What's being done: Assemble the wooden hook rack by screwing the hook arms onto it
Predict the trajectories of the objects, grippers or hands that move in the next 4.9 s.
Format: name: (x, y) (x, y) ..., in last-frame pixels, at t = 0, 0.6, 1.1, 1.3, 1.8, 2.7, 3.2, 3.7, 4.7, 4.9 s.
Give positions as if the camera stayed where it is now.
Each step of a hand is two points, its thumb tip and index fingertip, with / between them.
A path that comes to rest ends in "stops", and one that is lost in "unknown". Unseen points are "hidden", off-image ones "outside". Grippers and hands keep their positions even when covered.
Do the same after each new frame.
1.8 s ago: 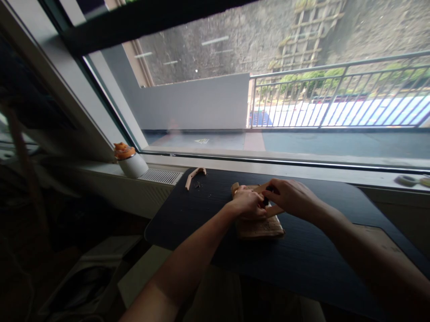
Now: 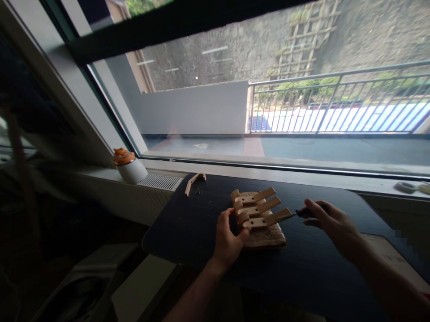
black-handled screwdriver: (304, 213) (303, 231) (304, 233) (312, 242) (306, 239) (296, 234) (296, 234) (296, 235) (302, 215) (317, 216)
left hand: (246, 227)/(235, 210) (252, 244)/(238, 215) (252, 243)/(237, 215) (252, 243)/(237, 215) (201, 201)/(204, 201) unknown
right hand: (306, 201)/(304, 208) (281, 211)/(280, 211) (283, 210)/(284, 208) (286, 217)/(286, 214) unknown

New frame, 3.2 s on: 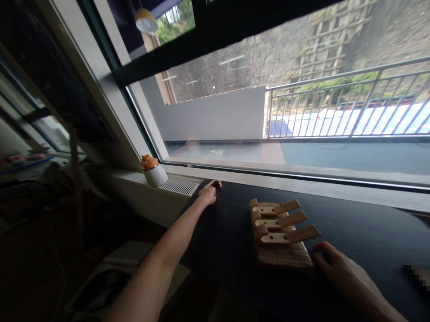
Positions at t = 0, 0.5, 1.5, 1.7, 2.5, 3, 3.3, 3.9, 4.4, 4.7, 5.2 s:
black-handled screwdriver: (325, 257) (326, 258) (332, 235) (352, 239) (292, 226) (291, 226) (294, 226) stops
small metal screw: hidden hidden (250, 227) (253, 227) (256, 230) (273, 221) (281, 230) (277, 235) hidden hidden hidden
left hand: (217, 195)/(216, 192) (228, 194)/(229, 193) (248, 228)/(249, 229) (249, 227)/(250, 228) (252, 233)/(256, 232) (272, 225)/(276, 220) (277, 231)/(284, 234) (276, 235)/(282, 241) (276, 236)/(281, 242) (273, 238)/(279, 241) (274, 238)/(277, 245)
right hand: (316, 253)/(314, 254) (316, 252)/(314, 254) (317, 226)/(314, 223) (332, 209)/(324, 210) (289, 213)/(289, 215) (285, 213)/(284, 215) (291, 216)/(290, 219) stops

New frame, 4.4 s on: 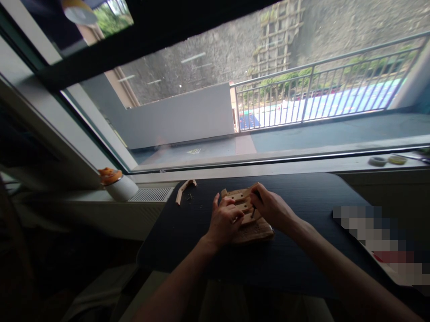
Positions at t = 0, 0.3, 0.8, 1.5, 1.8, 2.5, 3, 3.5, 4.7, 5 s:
black-handled screwdriver: (256, 203) (255, 203) (255, 203) (253, 202) (245, 203) (242, 204) stops
left hand: (243, 217)/(246, 221) (240, 219)/(245, 221) (241, 219)/(244, 224) (243, 218)/(244, 222) (243, 219)/(243, 222) (242, 219)/(242, 222) (233, 220)/(231, 203) (240, 223)/(233, 207) (235, 228)/(233, 209) (234, 227)/(232, 209)
right hand: (252, 195)/(252, 197) (252, 194)/(251, 197) (251, 195)/(250, 197) (249, 194)/(249, 196) (242, 197)/(244, 199) (238, 199)/(240, 201) (236, 197)/(238, 200) (235, 195)/(236, 197) (237, 200)/(233, 197) (236, 201)/(233, 197)

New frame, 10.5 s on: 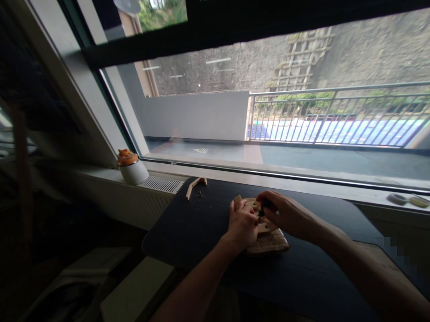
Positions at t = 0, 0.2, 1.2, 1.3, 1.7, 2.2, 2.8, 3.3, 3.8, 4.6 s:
right hand: (265, 208)/(257, 203) (264, 209)/(256, 204) (264, 210)/(255, 204) (262, 210)/(252, 202) (260, 209)/(252, 203) (258, 208)/(258, 205) (261, 205)/(253, 205) (259, 204)/(256, 203) (258, 203)/(258, 207) (263, 206)/(253, 206)

